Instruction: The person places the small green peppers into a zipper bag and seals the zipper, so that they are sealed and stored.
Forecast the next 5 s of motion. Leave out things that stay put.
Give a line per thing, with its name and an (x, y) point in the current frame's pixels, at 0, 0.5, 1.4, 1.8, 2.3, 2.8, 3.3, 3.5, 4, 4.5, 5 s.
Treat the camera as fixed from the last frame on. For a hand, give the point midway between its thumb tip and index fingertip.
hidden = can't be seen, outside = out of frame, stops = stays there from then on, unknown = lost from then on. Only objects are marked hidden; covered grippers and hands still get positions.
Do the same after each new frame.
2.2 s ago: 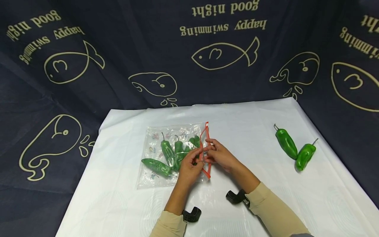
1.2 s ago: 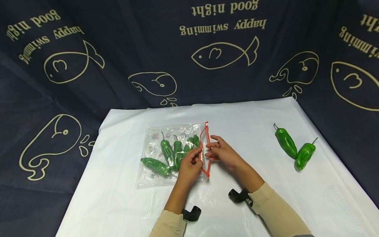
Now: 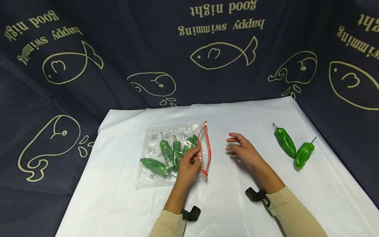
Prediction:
small green pepper: (285, 142) (285, 142) (285, 142) (285, 142) (285, 142) (285, 142) (284, 143) (284, 143) (273, 139) (261, 137) (250, 136)
right hand: (231, 141) (249, 134) (279, 128) (286, 128) (284, 131) (285, 132) (284, 133) (284, 133) (274, 129) (263, 127) (251, 126)

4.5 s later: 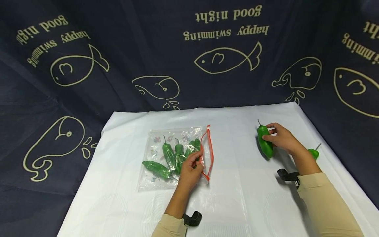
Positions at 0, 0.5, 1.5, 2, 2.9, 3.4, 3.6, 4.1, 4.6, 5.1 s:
small green pepper: (265, 142) (253, 140) (233, 143) (223, 144) (211, 152) (209, 157) (207, 158) (207, 157) (205, 156) (199, 152)
right hand: (266, 132) (254, 131) (235, 134) (226, 134) (213, 143) (210, 149) (211, 148) (210, 148) (210, 149) (208, 151)

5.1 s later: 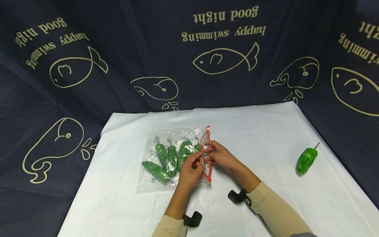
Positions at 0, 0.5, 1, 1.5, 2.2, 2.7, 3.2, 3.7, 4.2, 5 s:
right hand: (207, 151) (207, 151) (214, 148) (232, 145) (265, 140) (289, 144) (303, 148) (313, 153) stops

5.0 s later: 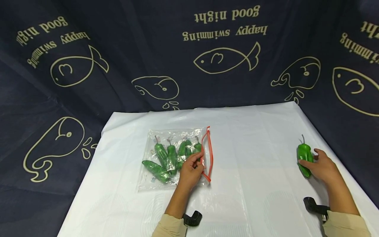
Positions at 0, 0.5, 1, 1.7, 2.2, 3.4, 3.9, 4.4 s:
small green pepper: (305, 160) (303, 159) (304, 158) (299, 156) (295, 152) (275, 152) (268, 150) (258, 149)
right hand: (313, 155) (311, 155) (311, 153) (305, 148) (301, 145) (281, 145) (273, 143) (263, 142)

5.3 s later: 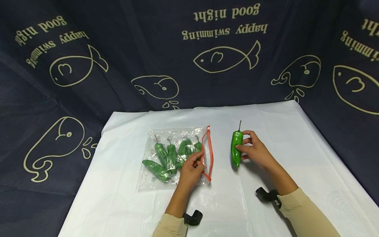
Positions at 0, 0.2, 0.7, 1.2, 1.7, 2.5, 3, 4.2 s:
small green pepper: (236, 149) (232, 148) (219, 148) (211, 149) (209, 155) (208, 157) (206, 155) (200, 152)
right hand: (240, 140) (234, 140) (222, 140) (214, 142) (210, 148) stops

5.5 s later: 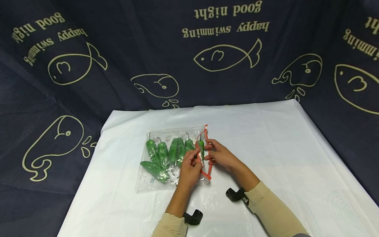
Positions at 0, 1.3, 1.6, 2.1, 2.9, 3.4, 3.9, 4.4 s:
left hand: (201, 157) (199, 138) (203, 124) (201, 123) (203, 126) stops
right hand: (208, 148) (210, 129) (209, 128) (208, 127) (206, 128) (206, 131) (206, 132) (206, 134)

